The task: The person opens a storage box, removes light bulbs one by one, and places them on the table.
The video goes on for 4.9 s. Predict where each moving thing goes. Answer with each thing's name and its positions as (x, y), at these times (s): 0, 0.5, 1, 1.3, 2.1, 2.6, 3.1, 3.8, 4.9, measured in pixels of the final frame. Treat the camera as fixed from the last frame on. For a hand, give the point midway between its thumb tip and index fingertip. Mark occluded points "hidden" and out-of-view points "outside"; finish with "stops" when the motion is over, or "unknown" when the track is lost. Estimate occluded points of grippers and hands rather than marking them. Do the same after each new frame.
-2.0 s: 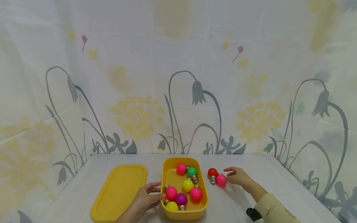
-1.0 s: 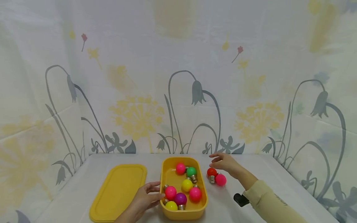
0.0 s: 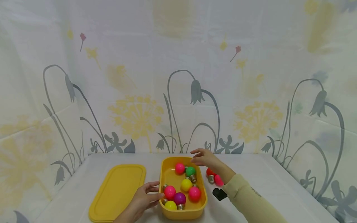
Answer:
pink light bulb: (181, 168) (181, 168) (181, 168) (180, 168) (170, 173) (168, 178) (167, 176) (172, 169) (186, 167)
right hand: (192, 157) (183, 157) (180, 158) (179, 159) (174, 171) (172, 178) (171, 176) (175, 168) (188, 167)

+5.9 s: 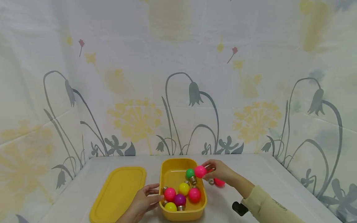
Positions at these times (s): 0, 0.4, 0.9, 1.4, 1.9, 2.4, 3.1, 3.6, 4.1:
pink light bulb: (201, 172) (207, 173) (214, 173) (224, 171) (229, 172) (229, 175) (228, 178) stops
right hand: (203, 171) (209, 173) (217, 174) (226, 171) (231, 172) (232, 175) (230, 178) (233, 176) (232, 169)

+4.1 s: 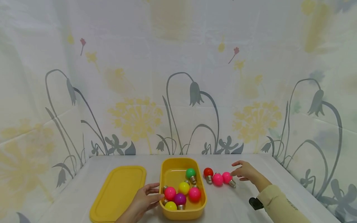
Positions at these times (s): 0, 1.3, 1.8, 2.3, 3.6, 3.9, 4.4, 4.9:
green light bulb: (191, 175) (191, 175) (191, 175) (191, 175) (191, 175) (174, 182) (171, 181) (168, 180)
right hand: (232, 169) (212, 161) (203, 160) (196, 157) (176, 166) (175, 176) (174, 180) (171, 179)

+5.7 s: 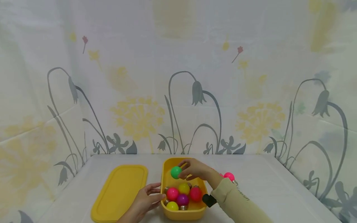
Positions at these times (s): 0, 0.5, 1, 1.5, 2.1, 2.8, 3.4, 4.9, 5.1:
green light bulb: (177, 172) (185, 172) (194, 171) (201, 173) (210, 176) (214, 183) (215, 187) stops
right hand: (179, 171) (187, 170) (196, 170) (203, 171) (212, 175) (216, 182) (217, 187) (219, 182) (218, 180)

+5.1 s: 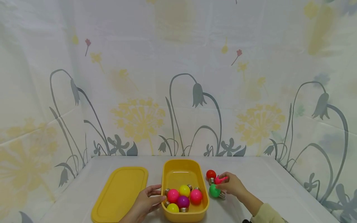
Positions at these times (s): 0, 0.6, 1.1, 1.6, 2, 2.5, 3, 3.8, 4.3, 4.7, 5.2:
pink light bulb: (172, 196) (172, 196) (172, 196) (172, 196) (172, 196) (172, 196) (172, 196) (172, 193) (173, 183) (178, 179) (189, 175)
right hand: (218, 182) (213, 175) (205, 172) (196, 168) (187, 165) (176, 169) (171, 180) (174, 189) (176, 182) (181, 177) (191, 173)

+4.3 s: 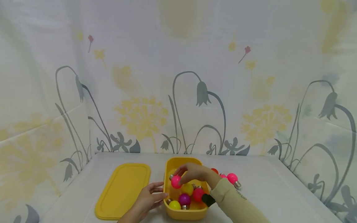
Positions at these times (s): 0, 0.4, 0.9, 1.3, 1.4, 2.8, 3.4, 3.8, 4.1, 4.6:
pink light bulb: (176, 181) (181, 177) (192, 174) (203, 175) (206, 177) (231, 191) stops
right hand: (178, 180) (183, 176) (194, 172) (204, 174) (207, 175) (233, 189) (233, 191) (233, 190) (236, 189) (236, 181)

